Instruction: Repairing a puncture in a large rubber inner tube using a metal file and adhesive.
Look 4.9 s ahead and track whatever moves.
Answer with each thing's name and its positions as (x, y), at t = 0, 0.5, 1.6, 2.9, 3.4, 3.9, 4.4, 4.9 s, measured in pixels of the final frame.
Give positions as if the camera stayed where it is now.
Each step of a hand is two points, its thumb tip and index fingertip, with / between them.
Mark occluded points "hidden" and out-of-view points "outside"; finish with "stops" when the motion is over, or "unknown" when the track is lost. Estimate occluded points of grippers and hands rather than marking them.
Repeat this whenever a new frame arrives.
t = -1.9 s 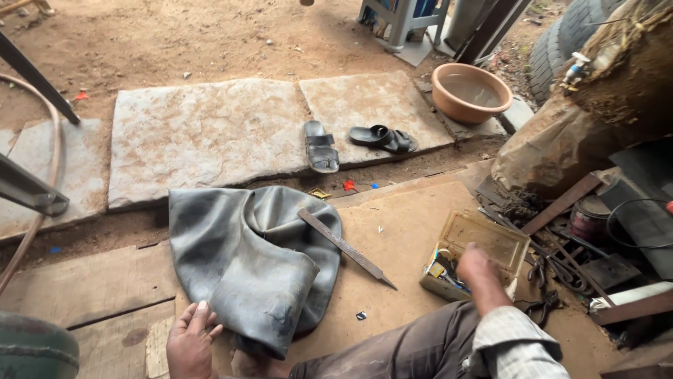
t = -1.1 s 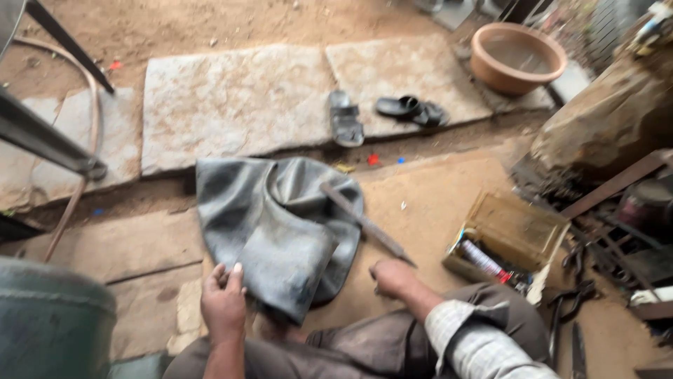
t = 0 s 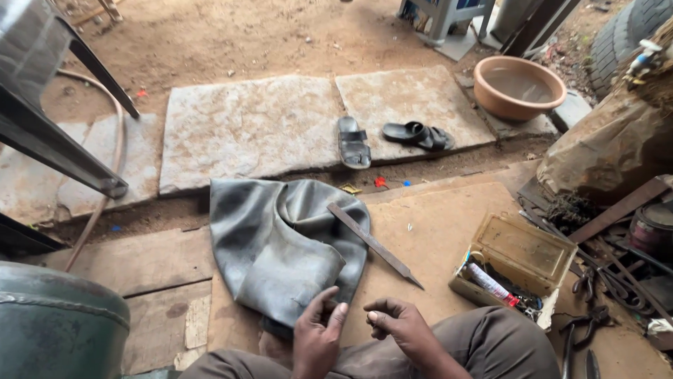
small black and blue rubber patch: (375, 306) (371, 311) (361, 313) (360, 313) (359, 314) (358, 317) (360, 315) (362, 312)
left hand: (344, 306)/(337, 291) (353, 310)/(354, 315) (354, 314)/(356, 316) (358, 319)/(358, 319) (357, 322)/(357, 322) (354, 319)/(356, 319) (356, 321)/(357, 322) (350, 312)/(354, 313)

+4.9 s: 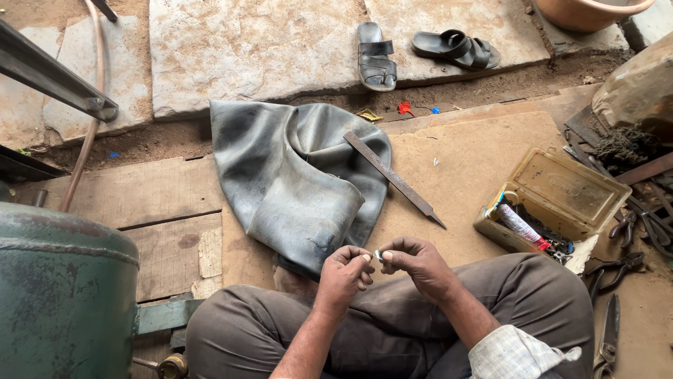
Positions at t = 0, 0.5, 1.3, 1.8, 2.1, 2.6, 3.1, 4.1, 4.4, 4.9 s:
right hand: (387, 254)/(381, 252) (385, 256)/(379, 252) (384, 258)/(379, 254) (382, 258)/(378, 255) (382, 259)/(378, 256) (384, 256)/(380, 253) (384, 256)/(380, 254) (379, 259)/(378, 258) (381, 261)/(374, 260) (376, 263)/(375, 263)

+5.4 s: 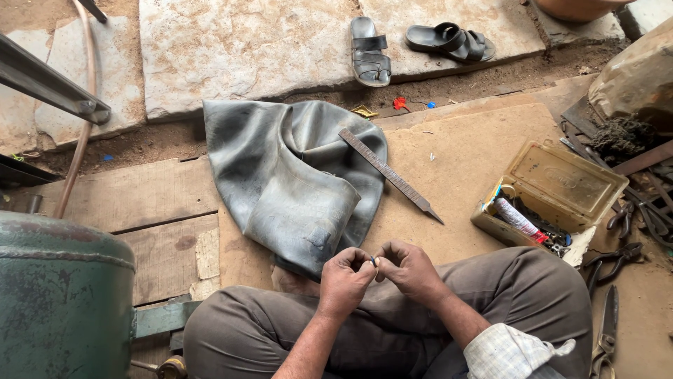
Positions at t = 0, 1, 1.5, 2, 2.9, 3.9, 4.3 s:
right hand: (376, 259)/(377, 263) (379, 254)/(376, 257) (376, 258)/(375, 259) (376, 258)/(376, 260) (379, 259)/(376, 257) (379, 253)/(375, 247) (380, 253)/(376, 250)

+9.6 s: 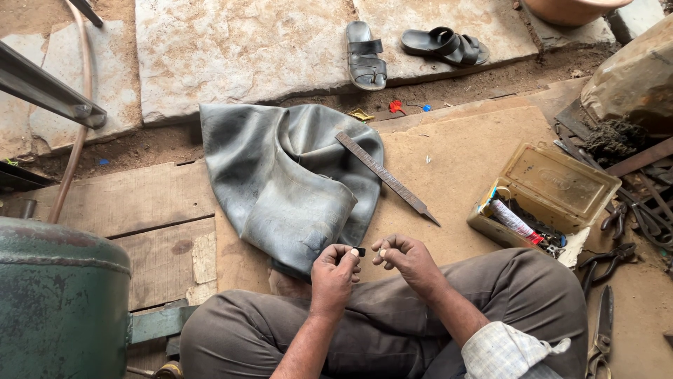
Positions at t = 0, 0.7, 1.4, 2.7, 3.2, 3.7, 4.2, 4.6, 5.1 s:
small black and blue rubber patch: (360, 252) (362, 255) (365, 252) (375, 257) (375, 257) (374, 261) (374, 259) stops
tiny pale scrap of patch backing film: (379, 252) (444, 206) (398, 142) stops
left hand: (355, 249)/(357, 253) (357, 252)/(358, 257) (361, 251)/(363, 254) (370, 260)/(374, 260) stops
right hand: (384, 252)/(382, 255) (460, 204)/(453, 192) (395, 238)/(387, 234) (380, 253)/(376, 247) stops

